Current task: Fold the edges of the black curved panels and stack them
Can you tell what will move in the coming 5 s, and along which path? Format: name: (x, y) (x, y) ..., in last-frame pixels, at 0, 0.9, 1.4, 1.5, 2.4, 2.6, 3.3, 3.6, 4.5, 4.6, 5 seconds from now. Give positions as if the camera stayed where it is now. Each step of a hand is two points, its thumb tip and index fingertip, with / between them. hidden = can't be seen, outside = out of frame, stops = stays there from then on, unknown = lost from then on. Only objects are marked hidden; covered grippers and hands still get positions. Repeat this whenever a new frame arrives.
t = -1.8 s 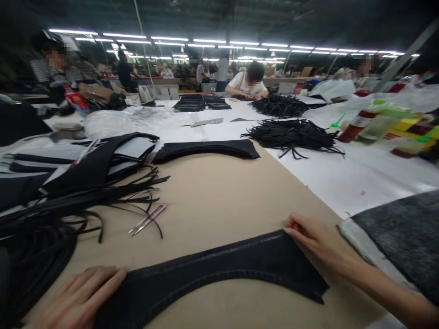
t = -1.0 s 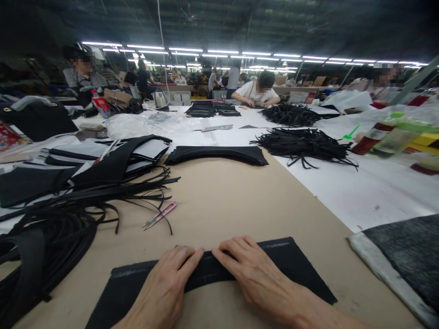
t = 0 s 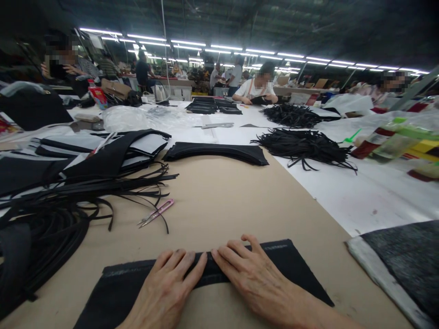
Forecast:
black curved fabric panel: (209, 269) (213, 268) (193, 273) (193, 272) (193, 266) (194, 266) (195, 264) (195, 264) (196, 261) stops
left hand: (176, 275)/(207, 257) (176, 277)/(207, 256) (74, 288)/(109, 270) (82, 278)/(110, 260) (104, 271)/(119, 266) (101, 272)/(113, 272) (101, 267)/(112, 273) (99, 273)/(113, 274) (109, 266)/(121, 268) (109, 268)/(122, 268) (90, 276)/(111, 264)
right hand: (234, 269)/(212, 255) (245, 267)/(224, 255) (254, 262)/(225, 256) (257, 260)/(225, 254) (138, 266)/(134, 268) (142, 262)/(135, 268) (145, 262)/(142, 270) (144, 269)/(141, 272) (140, 264)/(136, 268) (140, 265)/(137, 269) (137, 268)/(137, 269)

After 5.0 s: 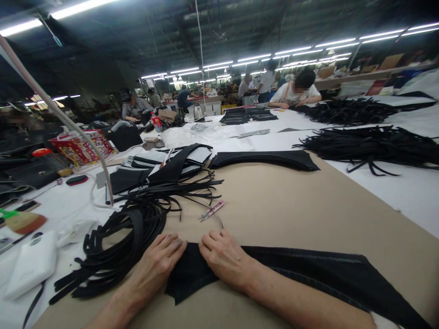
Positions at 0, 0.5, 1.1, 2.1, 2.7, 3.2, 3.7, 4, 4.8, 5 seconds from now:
black curved fabric panel: (255, 256) (255, 255) (252, 257) (257, 253) (260, 255) (262, 257) (263, 258) (264, 257) (267, 259) (269, 258)
left hand: (178, 250)/(187, 246) (187, 254)/(202, 243) (189, 258)/(209, 247) (208, 254)/(228, 245) (229, 260)/(246, 242) (229, 263)/(250, 249) (247, 262)/(260, 243) (246, 263)/(265, 247) (269, 261)/(279, 247) (266, 262)/(282, 250)
right hand: (204, 253)/(205, 254) (209, 250)/(209, 249) (231, 252)/(234, 256) (250, 255)/(253, 257) (260, 249)/(261, 251) (270, 256)/(273, 258) (273, 253)/(275, 254) (290, 255)/(294, 259) (297, 257)/(300, 260) (312, 257)/(319, 264)

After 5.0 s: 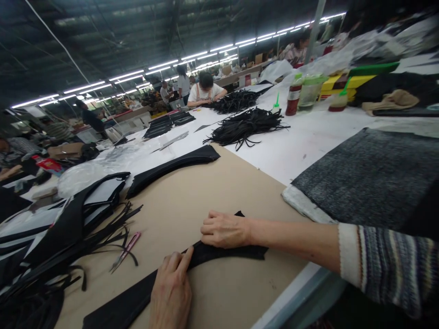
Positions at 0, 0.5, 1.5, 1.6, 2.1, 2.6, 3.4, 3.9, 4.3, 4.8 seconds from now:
black curved fabric panel: (175, 267) (175, 268) (183, 263) (184, 263) (191, 258) (195, 256) (200, 251) (203, 249) stops
left hand: (178, 270)/(193, 248) (185, 263)/(199, 244) (196, 259)/(211, 237) (197, 257)/(211, 237) (208, 248)/(221, 229) (210, 243)/(225, 223) (214, 242)/(232, 221) (218, 238)/(237, 219) (221, 235)/(239, 217) (223, 232)/(239, 216)
right hand: (207, 241)/(214, 243) (211, 243)/(216, 244) (228, 229)/(231, 231) (228, 229)/(231, 231) (231, 223)/(235, 225) (239, 221)/(241, 223) (254, 220)/(240, 218) (258, 230)/(244, 226) stops

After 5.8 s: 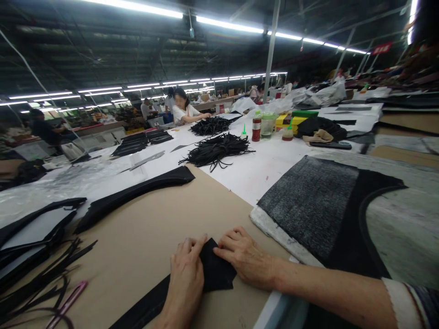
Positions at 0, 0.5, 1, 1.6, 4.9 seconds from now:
black curved fabric panel: (165, 292) (160, 294) (125, 323) (120, 325) (173, 174)
black curved fabric panel: (353, 206) (353, 206) hidden hidden (369, 214)
left hand: (193, 256)/(206, 236) (186, 272)/(198, 251) (185, 284)/(197, 253) (133, 328)/(142, 300) unknown
right hand: (226, 257)/(214, 253) (226, 249)/(210, 246) (223, 245)/(208, 247) (208, 260)/(186, 264) (358, 249)/(340, 238)

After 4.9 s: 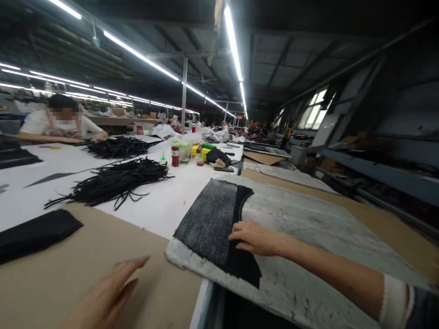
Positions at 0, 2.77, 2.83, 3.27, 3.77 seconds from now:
black curved fabric panel: (238, 219) (290, 156) (292, 157) (306, 147) (93, 248)
right hand: (238, 247)/(230, 243) (326, 118)/(328, 119) (333, 115)/(337, 115) (320, 112)/(319, 112) (127, 207)/(119, 214)

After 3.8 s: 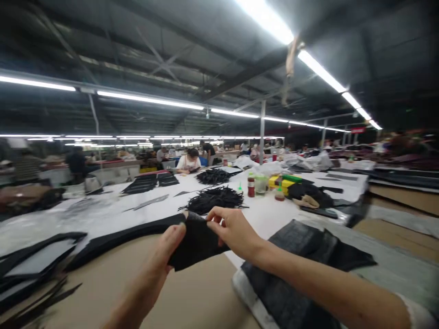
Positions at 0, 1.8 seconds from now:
black curved fabric panel: (195, 239) outside
left hand: (187, 223)/(195, 225) outside
right hand: (210, 224)/(206, 227) outside

